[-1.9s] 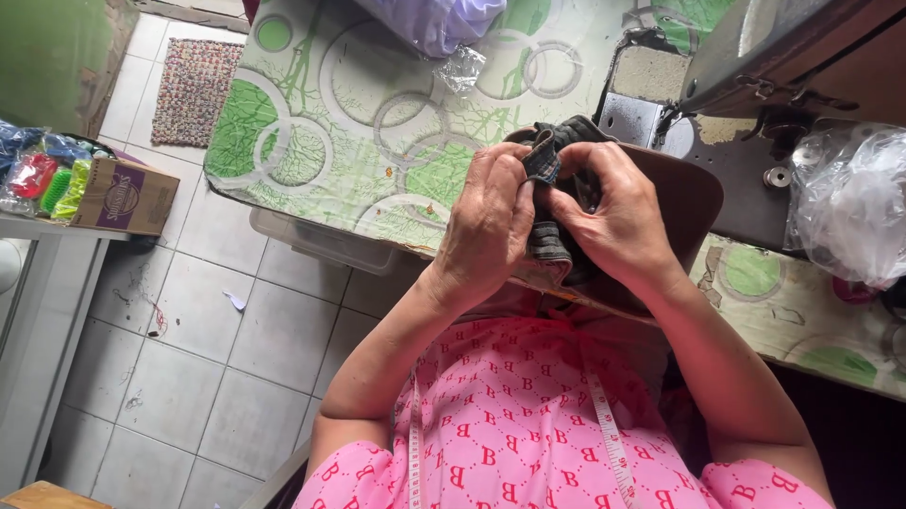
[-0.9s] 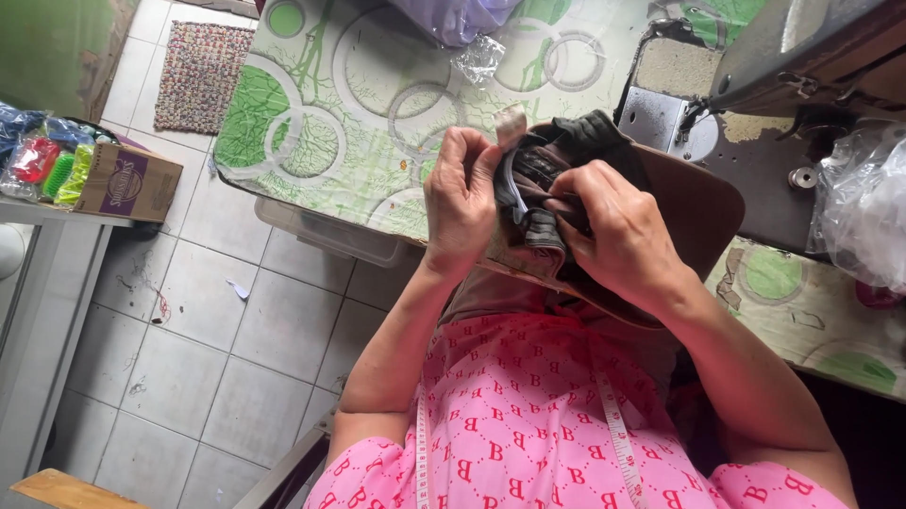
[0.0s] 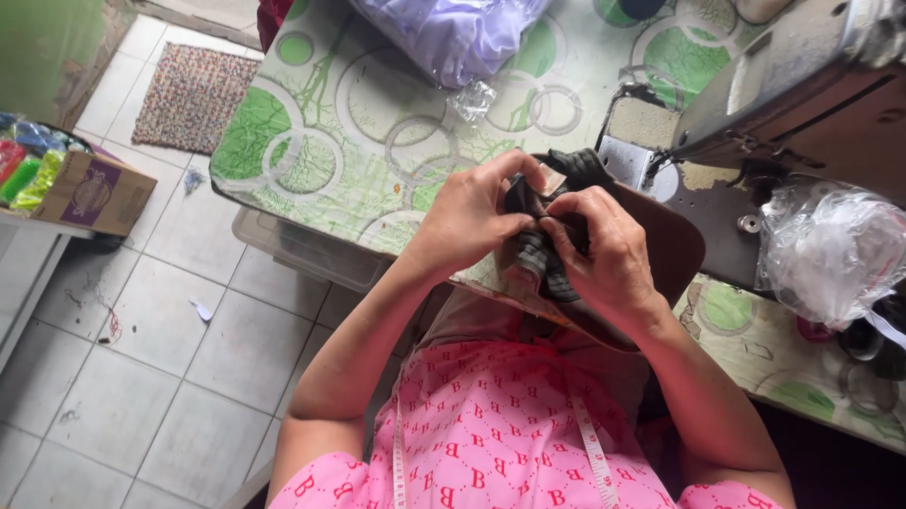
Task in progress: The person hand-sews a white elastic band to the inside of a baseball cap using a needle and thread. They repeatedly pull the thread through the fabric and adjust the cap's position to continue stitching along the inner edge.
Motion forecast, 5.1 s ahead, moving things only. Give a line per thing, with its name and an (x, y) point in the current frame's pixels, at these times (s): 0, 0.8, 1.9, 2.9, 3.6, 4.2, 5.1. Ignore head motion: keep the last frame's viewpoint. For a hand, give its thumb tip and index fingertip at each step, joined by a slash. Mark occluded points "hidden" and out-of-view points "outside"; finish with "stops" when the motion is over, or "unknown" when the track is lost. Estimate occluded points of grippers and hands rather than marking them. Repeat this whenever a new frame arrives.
brown baseball cap: (595, 240) (603, 245) (600, 239) (603, 250) (608, 255) (609, 262) (582, 215)
left hand: (537, 228)/(540, 186) (539, 231)/(556, 210) (526, 230)/(537, 210) (528, 231)/(542, 206) (533, 240)/(543, 219) (532, 210)/(555, 166) (514, 218)/(513, 181)
right hand: (543, 217)/(549, 210) (561, 219)/(569, 216) (563, 240)/(563, 228) (558, 252)/(557, 239) (571, 224)/(570, 217) (555, 233)/(561, 231) (589, 145)/(595, 124)

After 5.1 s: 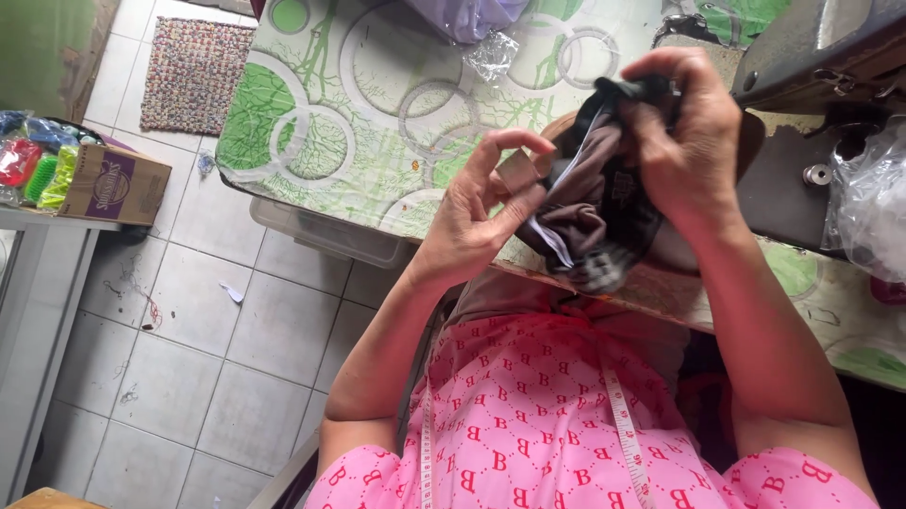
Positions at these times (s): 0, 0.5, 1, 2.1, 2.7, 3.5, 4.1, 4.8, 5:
brown baseball cap: (623, 184) (626, 187) (643, 177) (644, 187) (654, 190) (645, 207) (639, 192) (638, 196) (637, 201)
left hand: (546, 194)/(545, 153) (584, 167)/(610, 173) (637, 182)/(627, 141) (627, 175)/(603, 156) (630, 175)/(607, 143) (607, 199)/(593, 166) (596, 182)/(564, 150) (594, 203)/(575, 208) (582, 200)/(551, 198)
right hand: (627, 100)/(636, 75) (618, 218)/(645, 171) (640, 196)/(652, 190) (652, 162)/(653, 157) (656, 186)/(654, 179) (651, 175)/(650, 177) (610, 188)/(631, 160) (623, 183)/(629, 181) (627, 179)/(627, 172)

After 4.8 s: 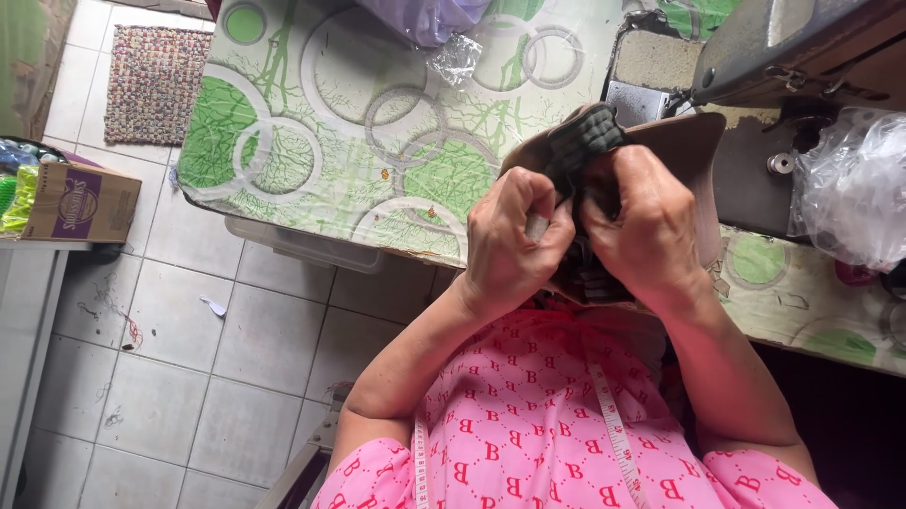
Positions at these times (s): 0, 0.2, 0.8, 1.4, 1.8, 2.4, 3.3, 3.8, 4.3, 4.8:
brown baseball cap: (609, 195) (608, 201) (581, 213) (568, 199) (550, 153) (547, 154) (559, 150) (552, 157) (556, 156) (563, 153)
left hand: (566, 205)/(546, 212) (553, 203)/(522, 203) (558, 144)/(558, 126) (536, 177)/(547, 168) (511, 138)/(508, 115) (514, 183)/(467, 145) (505, 188)/(477, 157) (470, 136)/(448, 120) (529, 182)/(506, 146) (520, 192)/(486, 138)
right hand: (594, 182)/(599, 181) (598, 178)/(597, 172) (584, 163)/(587, 115) (575, 105)/(546, 99) (524, 180)/(540, 152) (532, 157)/(532, 148) (547, 174)/(551, 165) (546, 189)/(547, 181) (541, 166)/(546, 167) (538, 156)/(540, 152)

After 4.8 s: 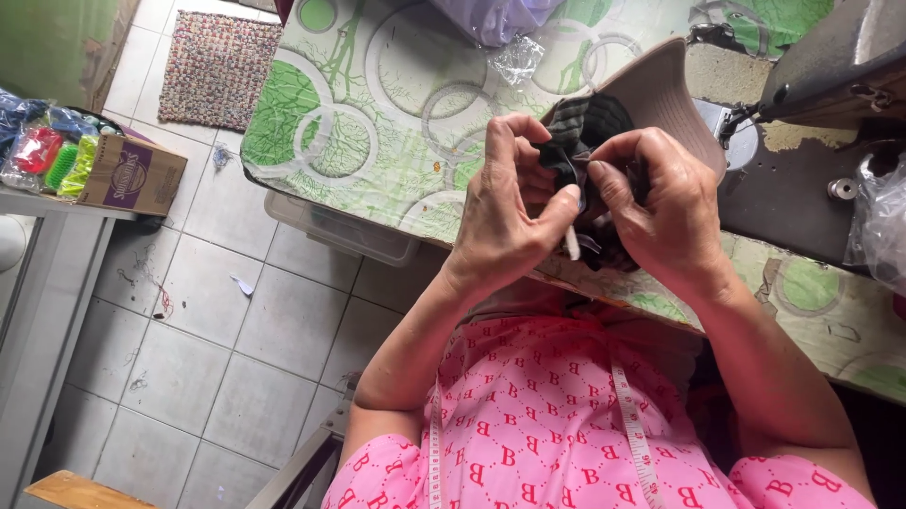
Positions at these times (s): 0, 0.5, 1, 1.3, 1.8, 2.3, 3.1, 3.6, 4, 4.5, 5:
brown baseball cap: (623, 158) (625, 160) (621, 158) (608, 158) (601, 161) (602, 161) (578, 197) (541, 195) (547, 191) (567, 210) (606, 242)
thin metal needle tool: (582, 157) hidden hidden hidden hidden (587, 197) hidden hidden hidden hidden (643, 145)
left hand: (576, 193)/(548, 137) (578, 190)/(558, 155) (579, 150)/(587, 123) (519, 128)/(524, 122) (571, 169)/(552, 146) (557, 180)/(549, 134) (526, 161)/(527, 160) (496, 155)/(491, 150) (516, 156)/(509, 148) (490, 178)/(533, 148) (569, 209)/(559, 208)
right hand: (594, 160)/(597, 156) (621, 157)/(623, 152) (586, 183)/(590, 175) (571, 212)/(566, 192) (587, 194)/(583, 172) (580, 195)/(582, 167) (572, 160)/(579, 134) (529, 135)/(529, 97) (530, 157)/(526, 137) (560, 157)/(576, 154) (593, 174)/(588, 169)

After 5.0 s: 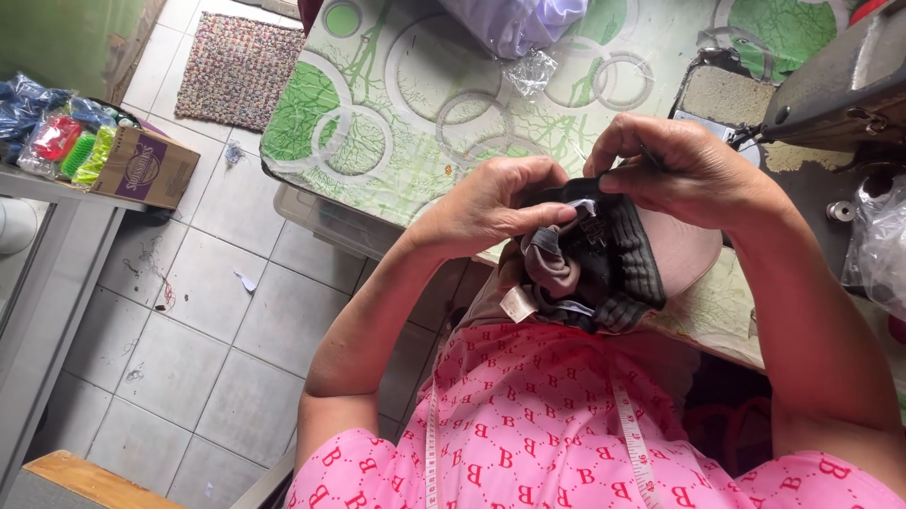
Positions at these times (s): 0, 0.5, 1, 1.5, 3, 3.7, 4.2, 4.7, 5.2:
brown baseball cap: (609, 247) (614, 233) (616, 236) (616, 228) (600, 233) (597, 216) stops
thin metal needle tool: (648, 156) (690, 160) (692, 167) (682, 165) hidden hidden hidden hidden hidden
left hand: (574, 213)/(564, 212) (588, 196)/(574, 182) (565, 193)/(589, 178) (568, 181)/(586, 168) (565, 205)/(581, 175) (566, 188)/(564, 209) (571, 201)/(570, 210) (576, 201)/(580, 203) (571, 210)/(573, 220)
right hand: (599, 182)/(594, 177) (629, 167)/(630, 162) (628, 173)/(632, 164) (615, 177)/(623, 170) (600, 175)/(600, 164) (627, 174)/(614, 166) (633, 177)/(612, 165) (632, 173)/(615, 162) (621, 170)/(617, 166)

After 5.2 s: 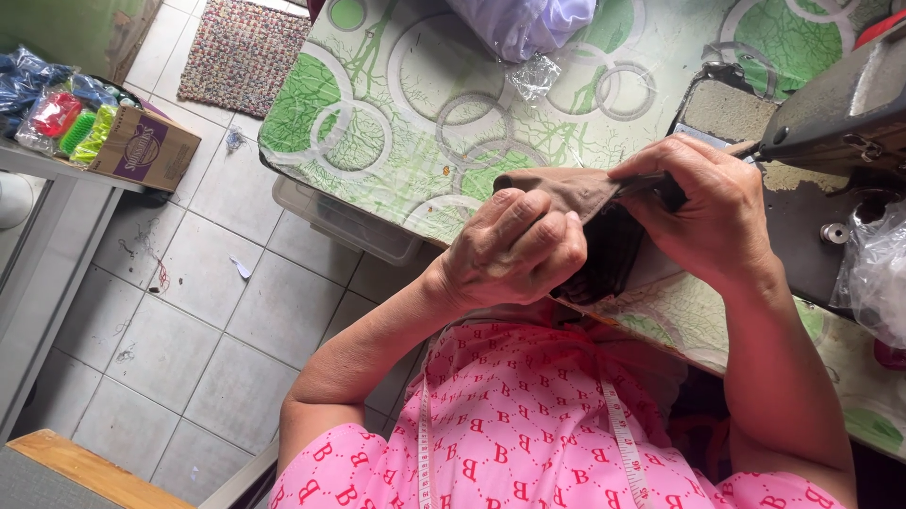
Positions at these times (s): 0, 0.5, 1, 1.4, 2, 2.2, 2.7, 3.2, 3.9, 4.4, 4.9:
brown baseball cap: (597, 230) (593, 230) (592, 229) (591, 228) (603, 235) (619, 245) (620, 247) (583, 230) (590, 237) (597, 229) (578, 223)
left hand: (569, 220)/(570, 229) (565, 229)/(563, 247) (568, 232)/(563, 248) (570, 229)/(563, 247) (571, 176)/(578, 156) (598, 212)/(593, 165) (564, 186)/(596, 154) (562, 133)/(566, 147) (569, 148)/(572, 161) (553, 161)/(567, 154) (609, 117)/(625, 119)
right hand: (622, 180)/(618, 177) (619, 189)/(614, 184) (623, 188)/(612, 186) (619, 187)/(611, 185) (619, 176)/(616, 162) (632, 168)/(623, 150) (623, 175)/(619, 168) (608, 164)/(616, 146) (594, 180)/(603, 157) (597, 168)/(609, 166) (620, 175)/(628, 161)

